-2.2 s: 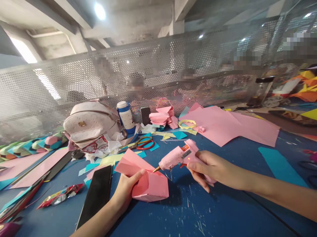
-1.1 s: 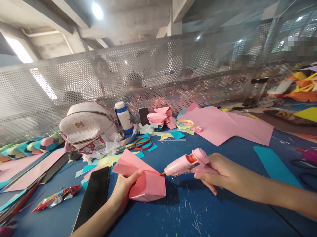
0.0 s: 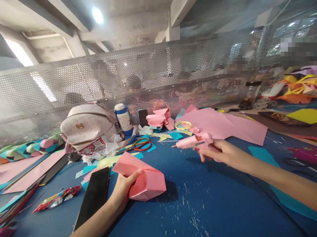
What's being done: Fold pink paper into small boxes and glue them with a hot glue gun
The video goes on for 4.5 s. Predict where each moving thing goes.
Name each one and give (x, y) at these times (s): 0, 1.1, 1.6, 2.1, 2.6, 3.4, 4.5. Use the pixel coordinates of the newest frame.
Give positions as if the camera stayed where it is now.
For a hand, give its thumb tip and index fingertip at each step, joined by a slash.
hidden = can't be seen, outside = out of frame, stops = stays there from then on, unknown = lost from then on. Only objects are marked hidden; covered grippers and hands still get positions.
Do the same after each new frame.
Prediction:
pink hot glue gun: (197, 140) (199, 152) stops
partly folded pink paper box: (142, 178) (141, 177) (142, 177) (139, 176) (145, 178) (150, 182) hidden
left hand: (143, 167)/(138, 166) (144, 170)/(138, 164) (142, 167)/(138, 161) (139, 166)/(137, 166) (141, 169)/(138, 163) (147, 177)/(145, 173) unknown

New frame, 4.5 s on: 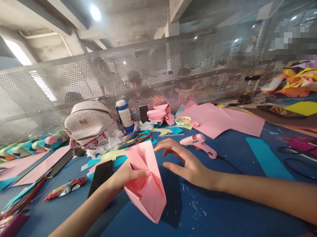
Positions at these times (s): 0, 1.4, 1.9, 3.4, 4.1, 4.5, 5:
partly folded pink paper box: hidden (143, 202) (147, 185) (156, 169) (150, 184) stops
right hand: (164, 163)/(156, 150) (157, 199)/(158, 195) (158, 179)/(161, 180) (164, 167)/(165, 169) (161, 178)/(162, 179) stops

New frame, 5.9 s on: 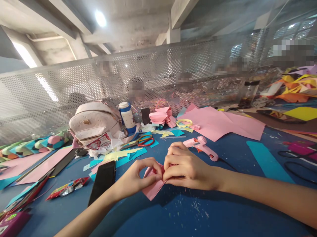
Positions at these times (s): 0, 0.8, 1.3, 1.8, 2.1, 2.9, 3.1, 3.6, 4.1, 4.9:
partly folded pink paper box: (154, 184) (154, 184) (154, 183) (153, 188) (153, 188) (160, 161) (161, 166) (161, 166) (163, 168) (160, 165)
left hand: (162, 176)/(162, 178) (164, 178)/(160, 181) (160, 174)/(158, 178) (161, 180)/(160, 185) (162, 181)/(161, 186) (157, 170)/(156, 150) (155, 169)/(159, 157) (155, 170)/(160, 164) (155, 170)/(159, 167) (156, 173)/(159, 168)
right hand: (165, 179)/(165, 181) (165, 179)/(166, 180) (165, 178)/(165, 179) (165, 181)/(164, 181) (165, 181)/(165, 181) (165, 157)/(165, 158) (165, 160)/(165, 162) (165, 162)/(164, 164) (163, 166)/(166, 158) (165, 165)/(169, 165)

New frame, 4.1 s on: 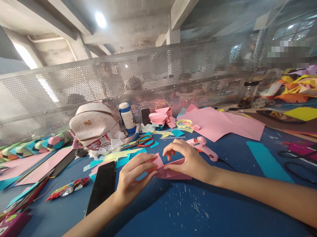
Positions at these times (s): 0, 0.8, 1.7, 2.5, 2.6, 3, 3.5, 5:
partly folded pink paper box: (163, 169) (160, 166) (159, 167) (159, 170) (159, 171) (157, 179) (158, 182) (159, 173)
left hand: (155, 171)/(159, 167) (156, 173)/(159, 169) (157, 177)/(157, 160) (149, 168)/(156, 159) (149, 169)/(156, 160) (141, 176)/(156, 170) (146, 192)/(157, 171) (157, 184)/(159, 171)
right hand: (163, 166)/(166, 158) (165, 166)/(169, 165) (166, 168)/(169, 168) (168, 173)/(170, 173) (168, 173)/(170, 173) (170, 179)/(172, 179) (172, 183)/(173, 181) (168, 176)/(170, 175)

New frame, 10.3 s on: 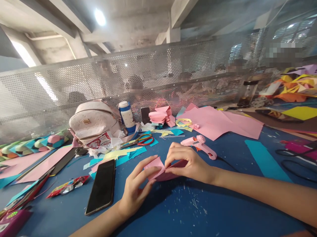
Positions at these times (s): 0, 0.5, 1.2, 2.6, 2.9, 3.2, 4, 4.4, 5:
partly folded pink paper box: (159, 170) (160, 170) (159, 171) (157, 169) (158, 168) (156, 166) (151, 163) (150, 166) (154, 163)
left hand: (153, 179)/(160, 169) (153, 179)/(160, 170) (153, 180)/(159, 171) (157, 180)/(153, 158) (160, 177)/(156, 159) (153, 173)/(151, 159) (144, 167)/(141, 152) (141, 171)/(140, 151) (149, 169)/(150, 156)
right hand: (165, 170)/(165, 170) (166, 171)/(166, 170) (166, 171)/(165, 169) (166, 171)/(169, 170) (167, 169)/(169, 168) (168, 173)/(169, 158) (163, 167)/(158, 163) (166, 170)/(156, 168) (167, 164)/(163, 153)

